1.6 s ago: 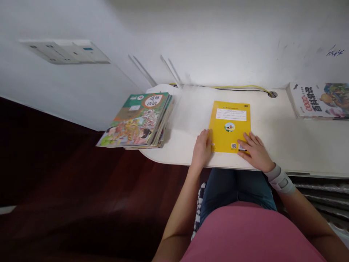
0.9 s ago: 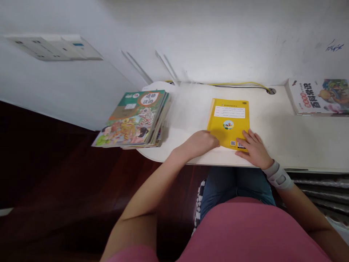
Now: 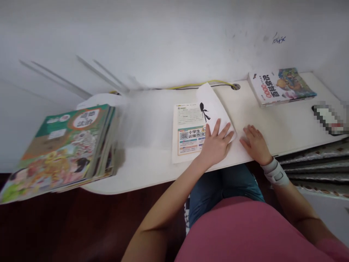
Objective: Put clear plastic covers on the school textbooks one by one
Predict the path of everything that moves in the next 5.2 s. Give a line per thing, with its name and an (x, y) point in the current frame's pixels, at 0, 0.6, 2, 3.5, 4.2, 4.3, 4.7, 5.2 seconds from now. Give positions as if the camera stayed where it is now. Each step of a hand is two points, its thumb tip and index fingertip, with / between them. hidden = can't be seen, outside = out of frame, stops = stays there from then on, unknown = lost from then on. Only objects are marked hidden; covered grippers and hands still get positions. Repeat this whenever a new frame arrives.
yellow and blue composition textbook: (201, 130) (206, 130) (208, 132) (211, 133) (211, 133) stops
left hand: (230, 143)/(235, 132) (237, 146)/(245, 139) (235, 121)/(233, 114) (235, 138)/(235, 125) (233, 158)/(236, 144) (232, 158)/(236, 144) (233, 156)/(236, 144) (233, 154)/(237, 143)
right hand: (241, 140)/(241, 130) (250, 137)/(247, 127) (248, 138)/(244, 131) (252, 136)/(253, 126) stops

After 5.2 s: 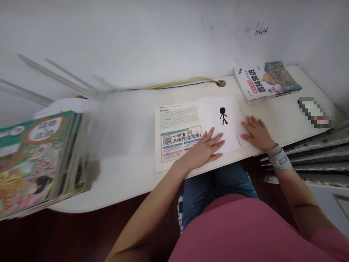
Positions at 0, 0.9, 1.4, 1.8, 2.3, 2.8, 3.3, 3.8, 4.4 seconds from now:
yellow and blue composition textbook: (199, 132) (204, 131) (206, 130) (207, 130) (206, 129) (227, 120) (227, 127) stops
clear plastic book cover: (201, 132) (205, 131) (207, 130) (206, 131) (201, 131) (197, 129) (192, 135) stops
left hand: (221, 155)/(225, 143) (228, 153)/(230, 142) (219, 147)/(218, 130) (173, 141)/(163, 132) (153, 147)/(157, 145) (179, 113)/(177, 116) (151, 150)/(141, 138) (217, 141)/(206, 129) unknown
right hand: (241, 135)/(241, 123) (241, 135)/(242, 123) (244, 133)/(244, 121) (230, 136)/(225, 129) (207, 152)/(205, 142) (242, 112)/(241, 95) (246, 127)/(243, 113) (246, 125)/(244, 118) (246, 124)/(244, 120)

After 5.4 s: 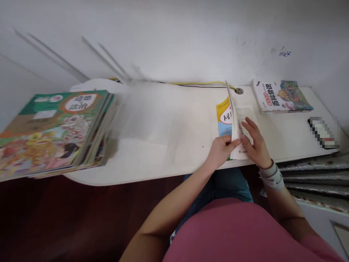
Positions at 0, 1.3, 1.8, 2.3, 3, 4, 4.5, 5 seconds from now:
yellow and blue composition textbook: (236, 127) (226, 132) (224, 133) (227, 133) (225, 133) (223, 135) stops
clear plastic book cover: (212, 131) (194, 137) (192, 139) (193, 137) (193, 139) stops
left hand: (241, 140)/(234, 148) (191, 140)/(185, 128) (196, 145)/(188, 129) (197, 145)/(187, 131) (198, 145)/(186, 129) (193, 145)/(184, 130) (168, 144)/(166, 129) (179, 144)/(177, 135)
right hand: (242, 137)/(239, 122) (200, 143)/(197, 136) (197, 140)/(192, 129) (203, 113)/(205, 102) (202, 115)/(205, 108) (208, 139)/(209, 119) (209, 142)/(206, 125) (209, 140)/(206, 125)

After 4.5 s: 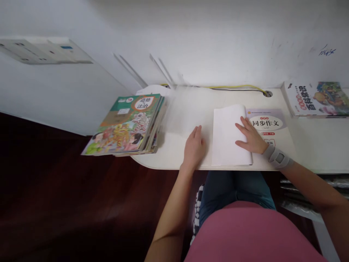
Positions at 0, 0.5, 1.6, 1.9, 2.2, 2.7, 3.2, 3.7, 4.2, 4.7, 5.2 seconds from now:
yellow and blue composition textbook: (249, 136) (249, 136) (248, 136) (247, 137) (247, 137) (247, 138) (245, 137) (244, 137) (242, 140) (261, 136) (255, 136)
clear plastic book cover: (221, 138) (223, 138) (220, 138) (221, 140) (221, 139) (224, 139) (228, 139) (228, 138) (223, 144) (261, 136) (255, 136)
left hand: (202, 139)/(200, 127) (210, 140)/(208, 132) (192, 140)/(195, 137) (192, 140)/(194, 137) (193, 142)/(192, 135) (200, 140)/(198, 146) (223, 141)/(221, 128) (223, 136)/(214, 125) (195, 130)/(185, 109) (252, 139)/(247, 124) (237, 110)/(232, 113)
right hand: (236, 142)/(235, 125) (237, 139)/(235, 125) (231, 152)/(234, 134) (230, 153)/(233, 136) (228, 154)/(232, 136) (224, 173)/(219, 155) (242, 133)/(239, 123) (235, 142)/(237, 129) (243, 167)/(238, 152) (286, 142)/(287, 133) (288, 119)/(289, 129)

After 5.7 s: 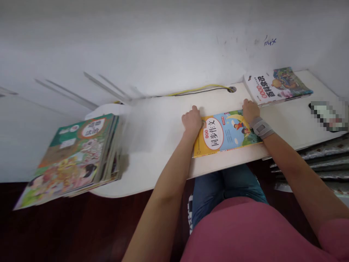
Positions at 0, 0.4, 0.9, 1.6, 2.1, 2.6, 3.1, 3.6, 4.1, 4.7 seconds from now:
left hand: (198, 112)/(196, 112) (213, 114)/(209, 107) (223, 124)/(219, 113) (229, 125)/(223, 117) (213, 124)/(209, 115) (208, 123)/(199, 117) (194, 119)/(186, 112) (199, 118)/(197, 114) (197, 118)/(195, 119) (220, 111)/(220, 115)
right hand: (245, 106)/(244, 105) (246, 105)/(243, 104) (218, 117)/(215, 113) (238, 117)/(240, 108) (212, 128)/(214, 119) (236, 118)/(235, 109) (235, 117)/(234, 111) (237, 113)/(236, 108) (239, 108)/(243, 110) (238, 107)/(244, 110)

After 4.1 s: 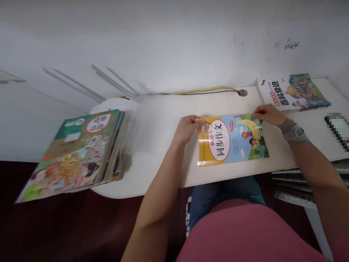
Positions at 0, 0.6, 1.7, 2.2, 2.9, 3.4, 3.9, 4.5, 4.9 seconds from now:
yellow and blue composition textbook: (231, 139) (234, 138) (234, 140) (234, 140) (233, 139) (238, 133) (271, 110) (291, 91) (294, 93)
clear plastic book cover: (231, 139) (234, 138) (234, 140) (234, 140) (233, 139) (238, 133) (271, 110) (291, 91) (294, 93)
left hand: (206, 122)/(203, 122) (229, 117)/(230, 120) (210, 120)/(207, 122) (211, 117)/(206, 122) (201, 118)/(202, 122) (202, 115)/(210, 124) (240, 109)/(236, 108) (268, 92)/(265, 91) (267, 89)/(267, 85)
right hand: (251, 116)/(255, 117) (250, 114)/(255, 118) (235, 119)/(236, 119) (234, 119)/(236, 119) (251, 116)/(254, 116) (274, 109)/(272, 114) unknown

